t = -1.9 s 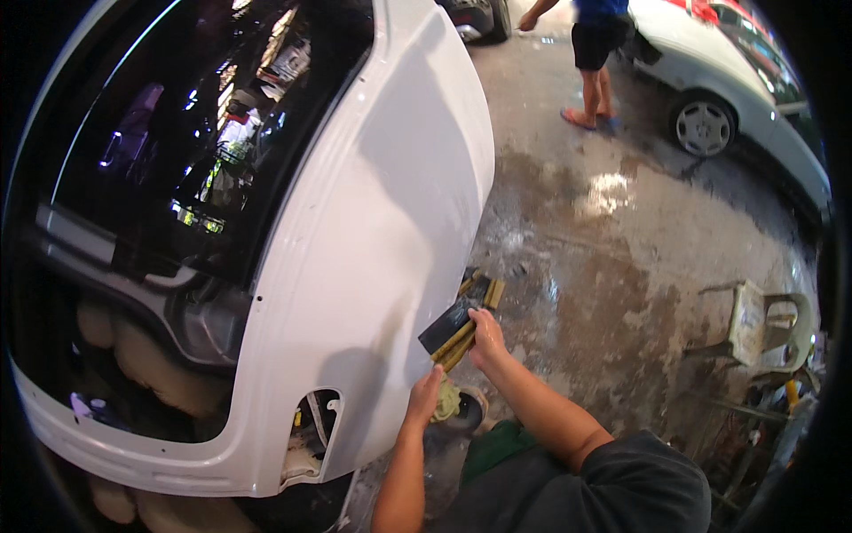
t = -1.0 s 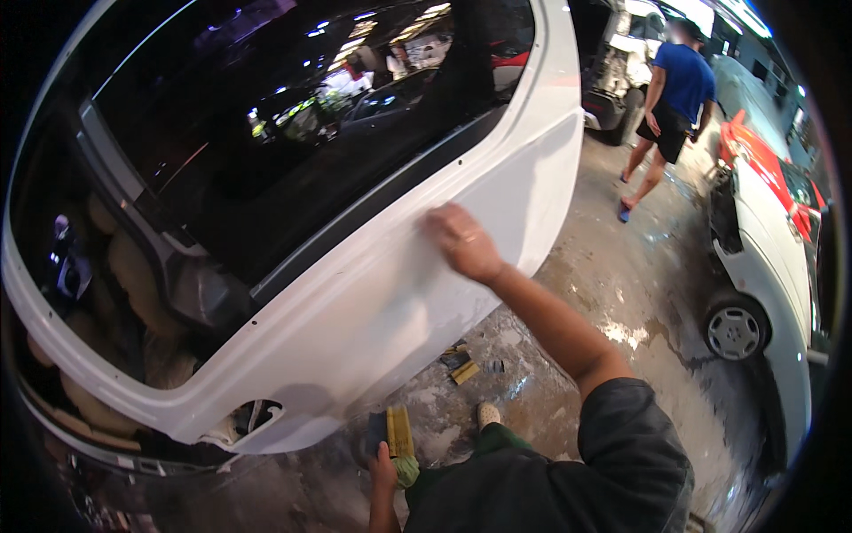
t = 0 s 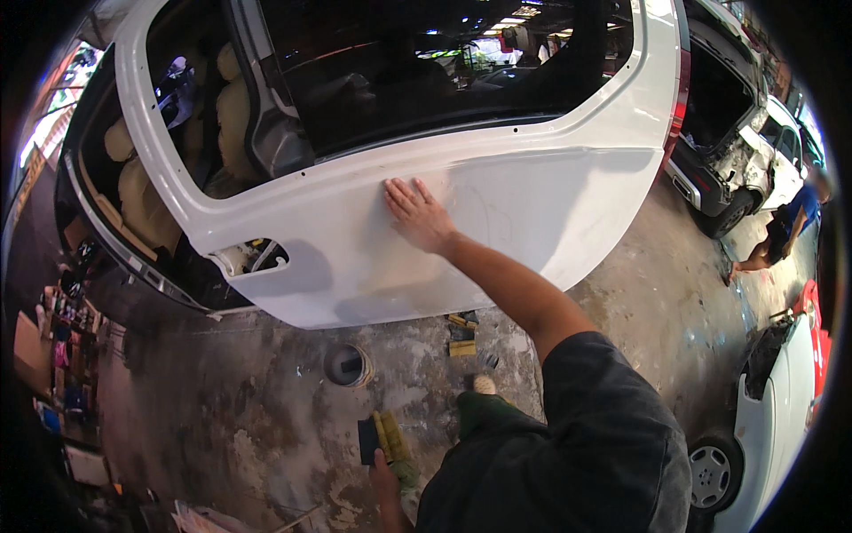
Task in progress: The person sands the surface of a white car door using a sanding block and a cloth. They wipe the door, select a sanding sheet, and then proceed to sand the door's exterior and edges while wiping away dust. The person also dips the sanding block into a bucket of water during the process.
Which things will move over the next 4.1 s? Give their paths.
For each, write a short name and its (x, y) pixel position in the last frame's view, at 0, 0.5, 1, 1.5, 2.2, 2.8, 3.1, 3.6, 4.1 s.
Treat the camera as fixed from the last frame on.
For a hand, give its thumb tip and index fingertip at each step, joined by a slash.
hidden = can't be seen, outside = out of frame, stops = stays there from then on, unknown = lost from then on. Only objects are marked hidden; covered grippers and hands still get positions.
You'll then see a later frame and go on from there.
sanding block wrapped in black and yellow sandpaper: (382, 437) (413, 422) (506, 328) (507, 339) (508, 354) (484, 390) (460, 402) (399, 366) (359, 367)
yellow-green cloth: (405, 473) (432, 457) (506, 377) (513, 390) (524, 399) (518, 420) (494, 428) (415, 463) (397, 448)
left hand: (375, 450)/(382, 455) (417, 427)/(420, 431) (525, 327)/(520, 337) (530, 334)/(524, 346) (530, 347)/(526, 361) (497, 391)/(502, 404) (455, 403)/(468, 406) (366, 449)/(377, 447) (351, 425)/(360, 428)
right hand: (393, 225)/(388, 193) (535, 181)/(524, 157) (642, 170)/(641, 148) (623, 185)/(635, 156) (521, 200)/(510, 169) (518, 362)/(491, 371) (483, 389)/(464, 392) (395, 374)/(394, 364) (354, 370)/(362, 367)

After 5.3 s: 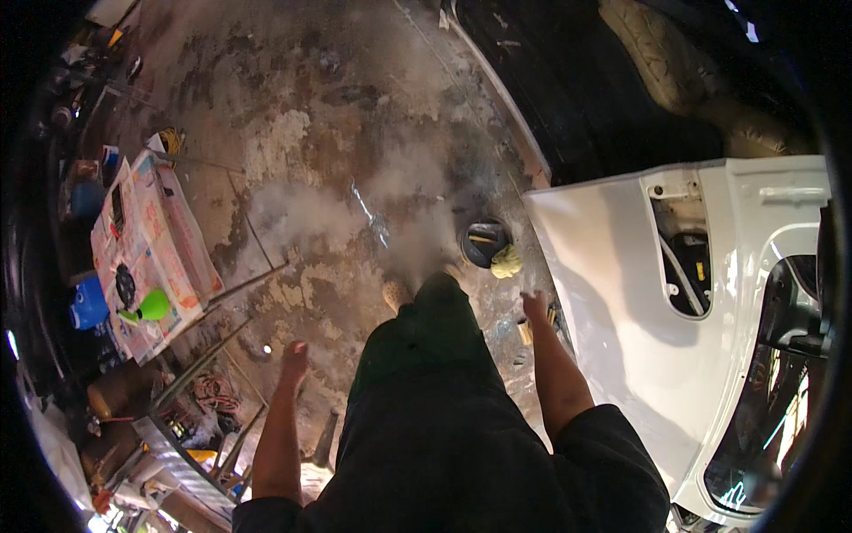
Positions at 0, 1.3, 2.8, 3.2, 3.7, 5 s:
left hand: (306, 344)/(305, 346) (251, 108)/(256, 112) outside outside outside unknown
right hand: (519, 292)/(528, 289) (399, 35)/(400, 39) outside outside outside outside

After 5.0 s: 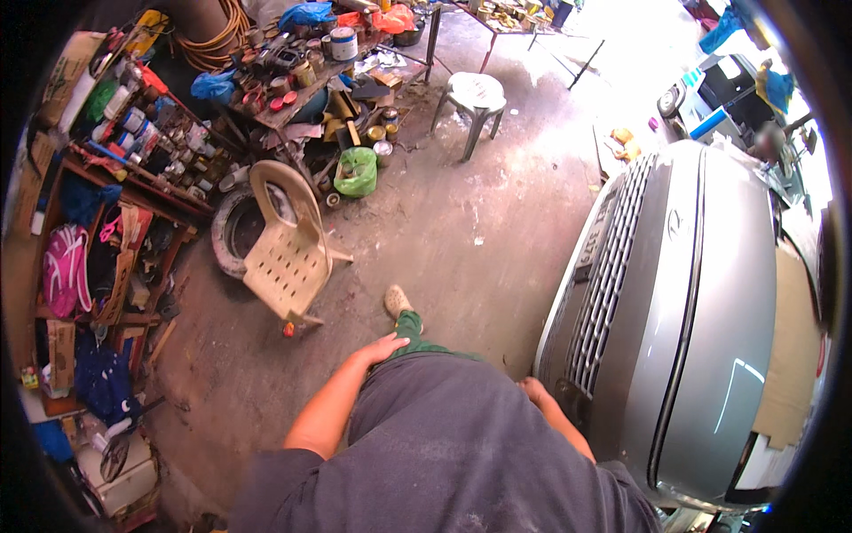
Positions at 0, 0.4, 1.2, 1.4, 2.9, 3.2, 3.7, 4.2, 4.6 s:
curled yellow sandpaper piece: (347, 136) (347, 136) (347, 136) (347, 136) (355, 138) (323, 126) (328, 133) stops
black sandpaper sheet with yellow backing: hidden (361, 96) (361, 96) (361, 96) (361, 96) (361, 96) (361, 96) (359, 94) (381, 86)
left hand: (409, 340)/(397, 333) (392, 284)/(381, 291) (389, 159)/(382, 169) (378, 156)/(375, 162) (354, 118)/(352, 120) (326, 112)/(317, 109) (326, 107)/(317, 100) (361, 100)/(359, 95) (374, 85)/(372, 83)
right hand: (511, 394)/(516, 387) (504, 330)/(504, 334) (497, 130)/(497, 135) (463, 130)/(464, 134) (419, 154)/(416, 160) (419, 154)/(415, 161) (418, 153)/(414, 159) (415, 153)/(411, 158) (417, 144)/(415, 149)

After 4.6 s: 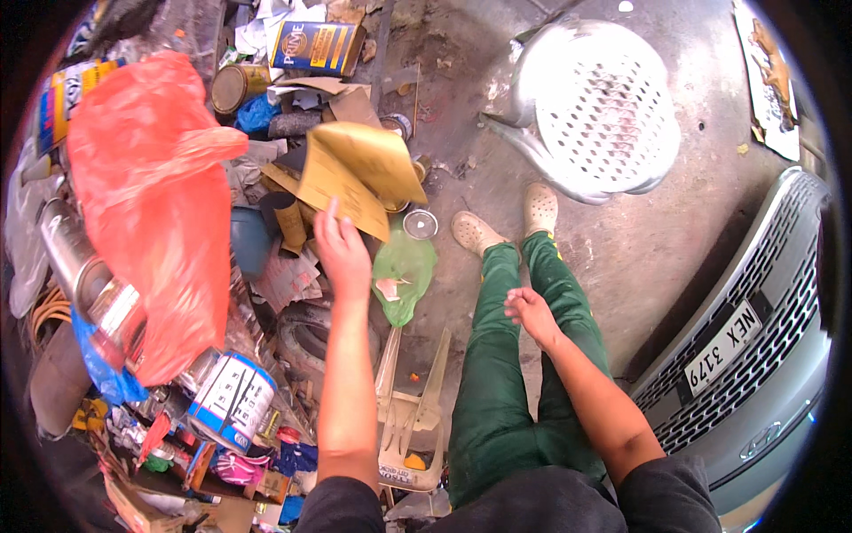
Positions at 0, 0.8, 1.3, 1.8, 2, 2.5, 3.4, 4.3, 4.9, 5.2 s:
black sandpaper sheet with yellow backing: (357, 173) (517, 440) outside outside outside outside outside outside outside outside
left hand: (345, 219)/(334, 199) (478, 487)/(470, 461) outside outside outside outside outside outside outside outside
right hand: (511, 297)/(507, 296) (572, 394)/(586, 330) outside outside outside outside outside outside outside outside

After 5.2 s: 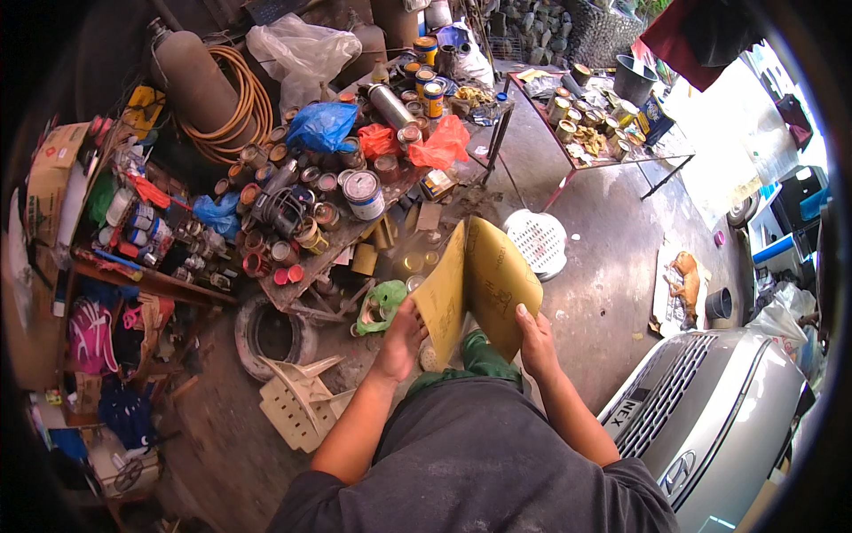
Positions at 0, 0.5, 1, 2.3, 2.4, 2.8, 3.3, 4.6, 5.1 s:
black sandpaper sheet with yellow backing: (442, 293) (430, 293) (407, 321) (404, 303) (398, 299) (299, 305) (336, 324) (397, 219) (387, 229)
torn half sheet of yellow-backed sandpaper: (502, 284) (496, 288) (490, 316) (490, 301) (489, 298) (539, 265) (470, 235) hidden hidden
left hand: (393, 303)/(430, 286) (432, 311)/(440, 303) (386, 314)/(412, 306) (381, 317)/(395, 303) (377, 317)/(390, 303) (294, 321)/(296, 311) (339, 340)/(339, 336) (385, 258)/(381, 252) (371, 240)/(371, 235)
right hand: (520, 307)/(505, 300) (506, 312)/(497, 308) (532, 301)/(502, 300) (523, 309)/(507, 304) (525, 305)/(508, 301) (555, 284)/(550, 276) (482, 232)/(481, 227) (409, 188)/(397, 181) (404, 218)/(376, 187)

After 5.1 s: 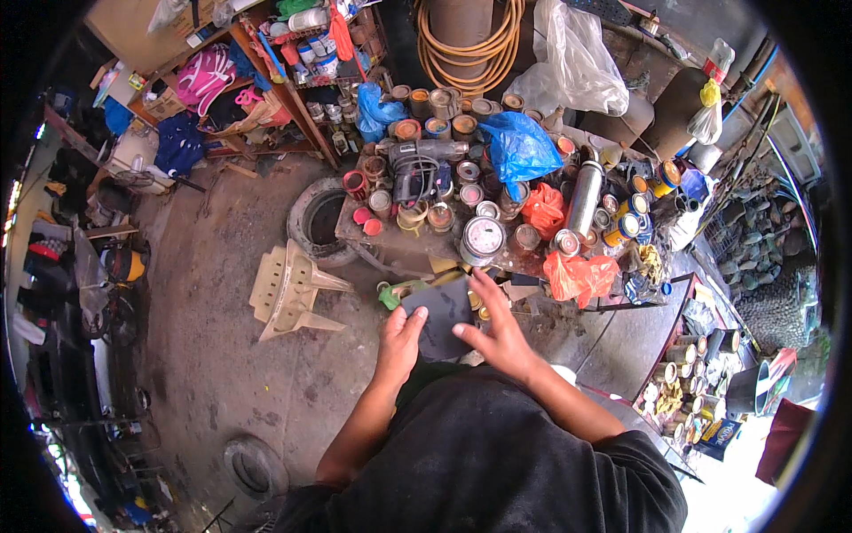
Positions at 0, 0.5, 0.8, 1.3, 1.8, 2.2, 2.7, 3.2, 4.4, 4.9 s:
black sandpaper sheet with yellow backing: (439, 318) (471, 339) (472, 341) (460, 347) (455, 348) (451, 346) (445, 334) (429, 323) (417, 327) (425, 321)
orange plastic bag: (580, 276) (580, 276) (580, 276) (580, 276) (580, 276) (580, 276) (580, 276) (580, 276) (583, 273) (632, 253)
left hand: (421, 308)/(430, 301) (441, 315)/(449, 307) (440, 316)/(450, 310) (432, 317)/(442, 311) (427, 314)/(433, 307) (421, 311)/(426, 305) (410, 303)/(416, 298) (387, 302)/(391, 294) (377, 306)/(381, 301) (384, 298)/(389, 293)
right hand: (456, 333)/(471, 282) (481, 319)/(487, 307) (482, 320)/(487, 309) (494, 310)/(485, 307) (486, 322)/(476, 334) (472, 339)/(464, 348) (466, 348)/(469, 365) (458, 358)/(457, 373) (585, 283)/(591, 268) (644, 244)/(634, 239)

